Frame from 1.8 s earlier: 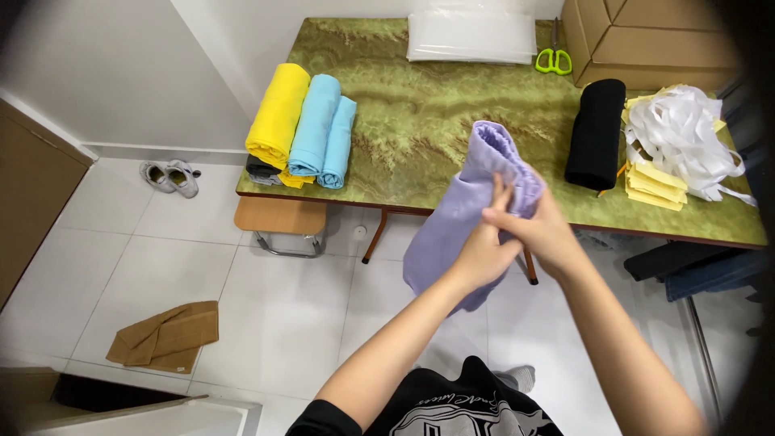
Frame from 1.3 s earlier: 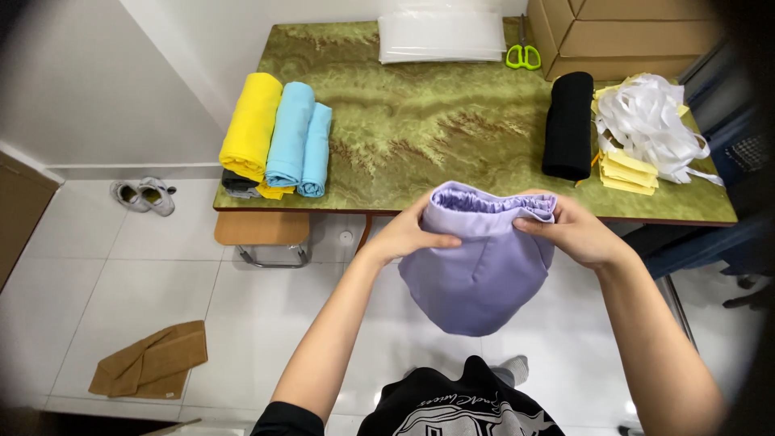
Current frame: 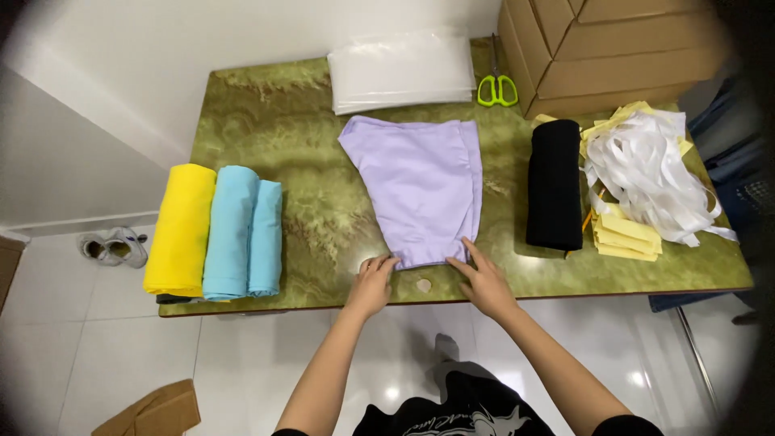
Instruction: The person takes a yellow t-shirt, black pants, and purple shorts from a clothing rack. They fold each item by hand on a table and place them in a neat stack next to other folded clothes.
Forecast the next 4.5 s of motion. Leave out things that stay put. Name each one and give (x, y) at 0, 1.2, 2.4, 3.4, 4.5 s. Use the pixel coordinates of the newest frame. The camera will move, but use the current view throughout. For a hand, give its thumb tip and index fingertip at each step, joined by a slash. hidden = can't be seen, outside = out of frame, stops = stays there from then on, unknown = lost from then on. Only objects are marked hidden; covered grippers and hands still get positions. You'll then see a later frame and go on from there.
purple shorts: (420, 188) (425, 183) (432, 193) (437, 187) (441, 182)
left hand: (387, 288)/(398, 261) (389, 187)/(389, 176) (360, 153)/(362, 138) (365, 138)/(363, 139) (374, 155)/(373, 144)
right hand: (464, 286)/(448, 261) (459, 173)/(469, 155) (495, 159)/(495, 164) (487, 132)/(489, 127) (500, 138)/(500, 138)

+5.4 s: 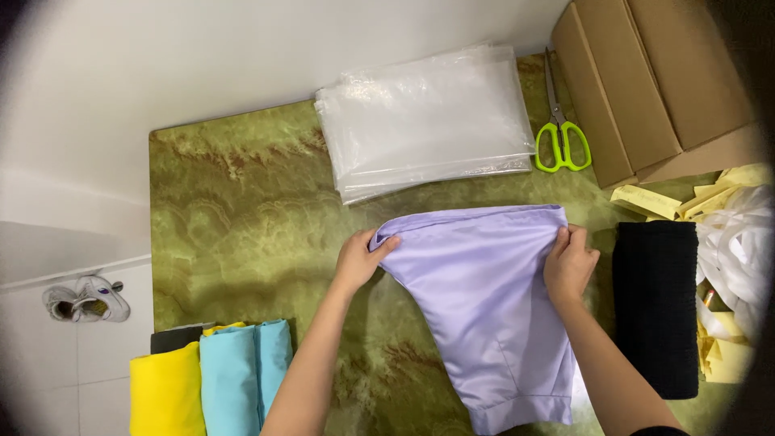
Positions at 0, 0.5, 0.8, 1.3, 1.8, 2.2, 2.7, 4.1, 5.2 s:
purple shorts: (490, 303) (487, 304) (495, 305) (497, 309) (504, 313) (504, 314) (503, 318) (498, 295) (501, 285)
left hand: (398, 239)/(382, 249) (385, 236)/(371, 237) (391, 243)/(369, 232) (397, 243)/(379, 241) (462, 273)/(452, 247) (454, 283)/(454, 260) (449, 282)/(452, 268) (503, 369)/(477, 315) (486, 322)/(471, 323)
right hand: (565, 230)/(566, 232) (558, 228)/(570, 216) (428, 278)/(422, 255) (409, 291)/(412, 272) (495, 273)/(494, 247) (452, 262)/(449, 242) (521, 303)/(501, 291) (510, 340)/(504, 314) (510, 323)/(494, 311)

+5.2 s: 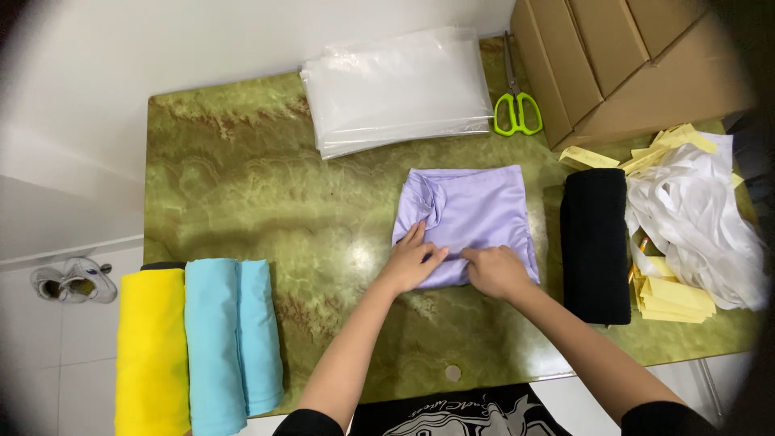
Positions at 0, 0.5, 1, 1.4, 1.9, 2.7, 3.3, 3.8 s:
purple shorts: (464, 228) (462, 219) (467, 213) (459, 209) (460, 212) (529, 230) (552, 257) (555, 257)
left hand: (447, 253)/(436, 261) (434, 238)/(423, 232) (446, 249)/(429, 221) (428, 209)/(409, 198) (430, 196)/(413, 194) (495, 257)/(491, 236) (551, 286)/(545, 240) (557, 290)/(547, 244)
right hand: (472, 265)/(460, 258) (481, 236)/(478, 221) (487, 246)/(481, 230) (485, 201)/(498, 197) (473, 221)/(494, 194) (508, 279)/(528, 246) (587, 280)/(636, 240) (598, 285)/(632, 227)

